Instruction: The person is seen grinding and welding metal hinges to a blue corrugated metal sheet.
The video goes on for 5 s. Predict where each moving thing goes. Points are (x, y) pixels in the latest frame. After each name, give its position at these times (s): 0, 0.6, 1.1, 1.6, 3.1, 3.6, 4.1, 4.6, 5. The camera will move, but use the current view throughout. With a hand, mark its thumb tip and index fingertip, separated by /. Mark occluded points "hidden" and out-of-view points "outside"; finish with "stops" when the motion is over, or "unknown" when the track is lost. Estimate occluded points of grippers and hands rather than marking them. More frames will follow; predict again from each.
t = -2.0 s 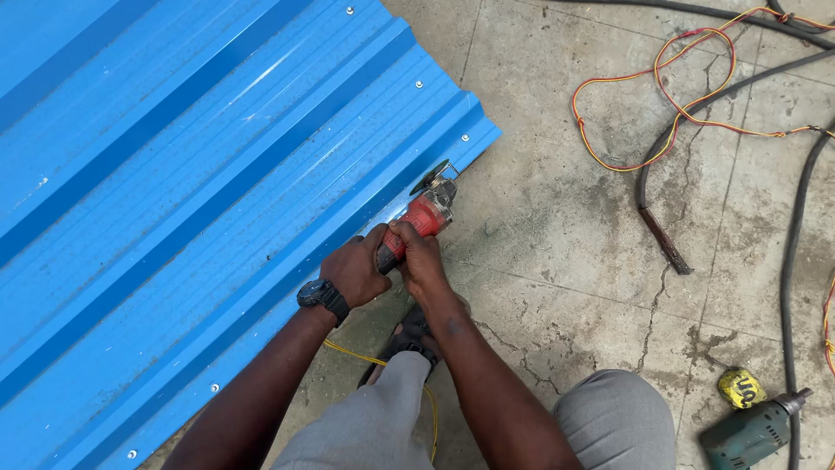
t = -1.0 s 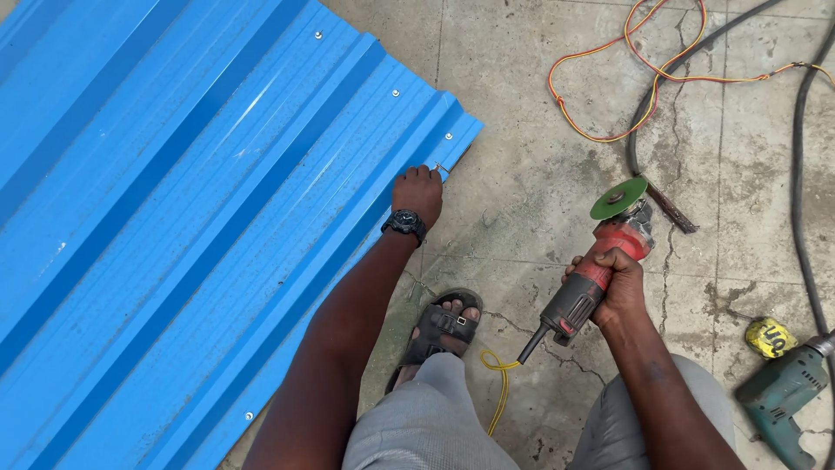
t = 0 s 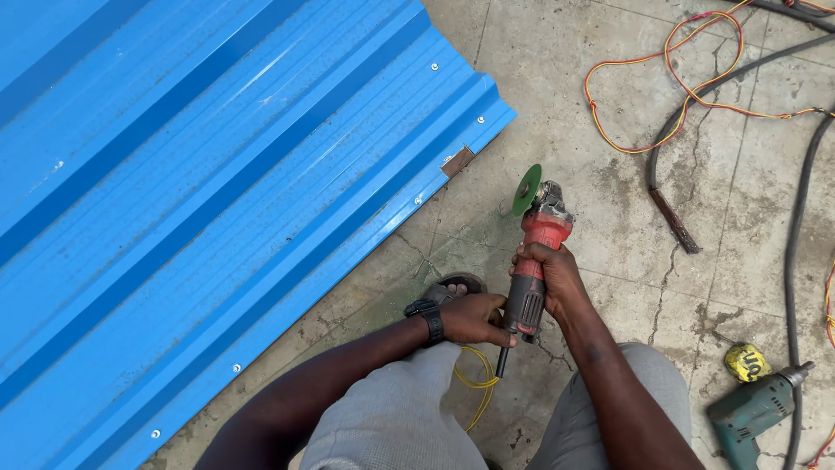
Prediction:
red angle grinder with green disc: (540, 243) (550, 245) (536, 234) (383, 214) (302, 306) (450, 400) (248, 435) (237, 412) (244, 406)
left hand: (512, 347)/(514, 317) (521, 347)/(508, 316) (501, 334)/(480, 300) (383, 351)/(358, 288) outside outside outside outside outside
right hand: (523, 250)/(522, 245) (533, 252)/(532, 249) (523, 234)/(520, 234) (370, 211)/(371, 201) (316, 353)/(316, 293) (433, 444)/(468, 394) outside/(266, 439) (221, 450)/(260, 415) (229, 445)/(267, 408)

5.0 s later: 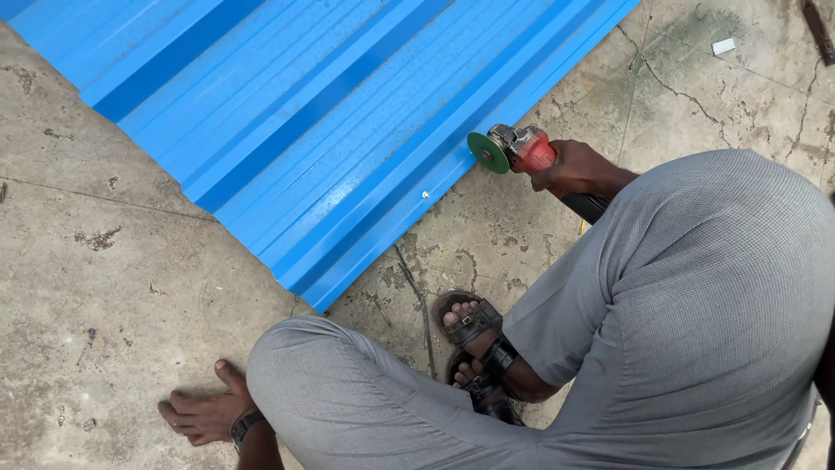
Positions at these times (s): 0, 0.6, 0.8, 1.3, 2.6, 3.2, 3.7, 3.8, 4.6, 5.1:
red angle grinder with green disc: (539, 157) (539, 161) (539, 158) (541, 156) (539, 157) (537, 158) (523, 187) (519, 192) stops
right hand: (538, 187)/(547, 168) (538, 192)/(545, 170) (539, 190)/(547, 168) (541, 189)/(550, 168) (538, 190)/(545, 171) (536, 190)/(545, 170) (520, 220)/(528, 203) (515, 224)/(525, 204) stops

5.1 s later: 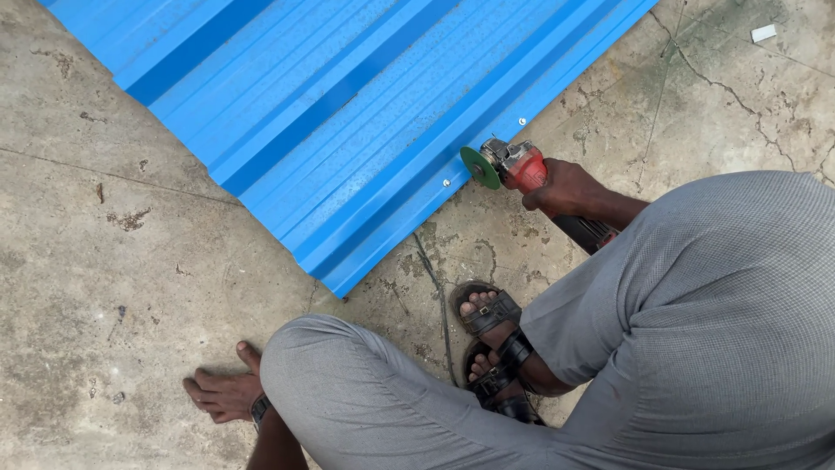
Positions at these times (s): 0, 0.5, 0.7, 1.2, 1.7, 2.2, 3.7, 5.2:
red angle grinder with green disc: (531, 174) (531, 179) (528, 178) (523, 172) (521, 171) (586, 154) (523, 157) (459, 206)
left hand: (238, 343)/(200, 370) (236, 346)/(198, 374) (235, 347)/(198, 375) (235, 347)/(197, 375) (238, 350)/(200, 379) (236, 346)/(197, 376) (524, 260)/(479, 212) (442, 255)/(434, 214)
right hand: (529, 206)/(543, 181) (528, 210)/(542, 187) (526, 209)/(539, 186) (520, 204)/(534, 181) (521, 202)/(532, 177) (566, 178)/(579, 160) (499, 162)/(503, 155) (449, 211)/(437, 206)

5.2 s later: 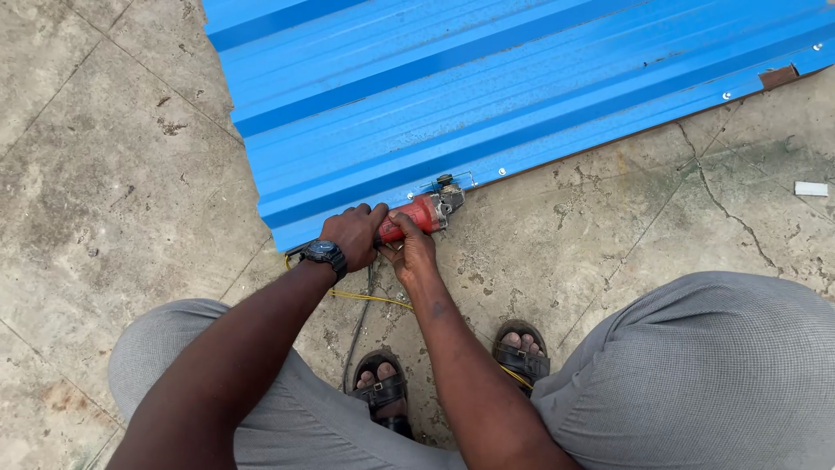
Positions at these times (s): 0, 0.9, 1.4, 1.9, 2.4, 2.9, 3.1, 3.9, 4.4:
left hand: (370, 249)/(382, 212) (371, 251)/(379, 214) (368, 253)/(376, 216) (368, 251)/(374, 214) (370, 252)/(375, 215) (373, 248)/(377, 212) (371, 250)/(377, 212) (359, 254)/(362, 219) (370, 247)/(374, 213)
right hand: (394, 215)/(397, 213) (392, 214)/(394, 213) (389, 214)/(391, 214) (388, 214)/(390, 214) (389, 212)/(392, 212) (392, 209)/(393, 208) (390, 209)/(394, 209) (377, 216)/(381, 215) (391, 209)/(394, 208)

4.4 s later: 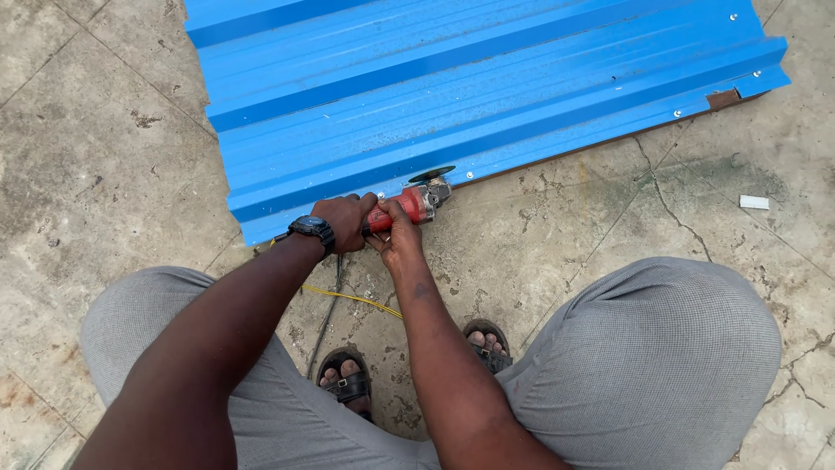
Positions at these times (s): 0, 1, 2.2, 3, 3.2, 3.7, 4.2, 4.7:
red angle grinder with green disc: (398, 208) (372, 218) (390, 221) (399, 216) (431, 202) (487, 195) (471, 174) (466, 154)
left hand: (360, 239)/(366, 206) (337, 253)/(342, 214) (354, 247)/(361, 215) (359, 247)/(369, 210) (389, 241)/(403, 193) (434, 252)/(461, 237) (452, 253)/(433, 217) (439, 243)/(425, 222)
right hand: (383, 203)/(385, 204) (355, 215)/(358, 215) (374, 215)/(376, 216) (382, 211)/(385, 211) (415, 200)/(420, 194) (475, 183)/(475, 186) (460, 168)/(456, 169) (445, 162)/(446, 161)

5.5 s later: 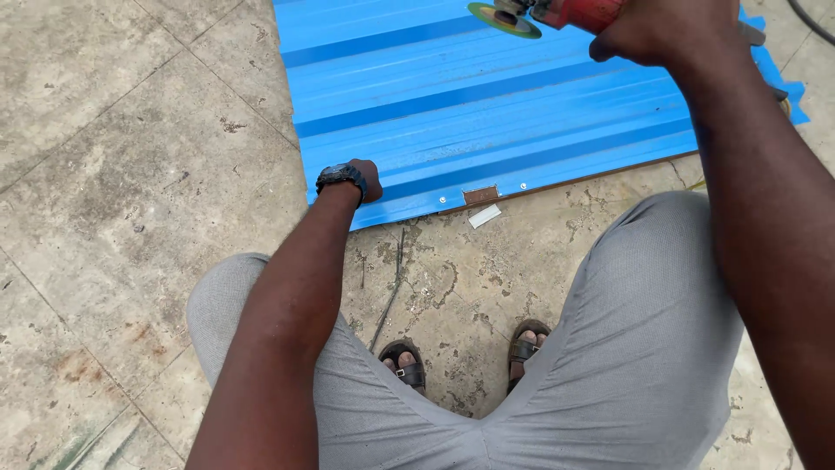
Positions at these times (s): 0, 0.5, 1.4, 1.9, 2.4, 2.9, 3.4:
red angle grinder with green disc: (598, 13) (570, 95) (725, 309) (807, 425) (795, 408) (761, 406) (748, 397)
blue corrugated metal sheet: (489, 91) (489, 91) (489, 91) (489, 91) (489, 91) (526, 120) (551, 99)
left hand: (368, 186)/(361, 197) (430, 212)/(415, 195) (373, 250)/(367, 214) unknown
right hand: (595, 61)/(611, 11) (576, 137)/(586, 83) (696, 314)/(710, 309) (779, 425)/(804, 428) (760, 405)/(806, 422) (730, 400)/(769, 419) (714, 390)/(755, 413)

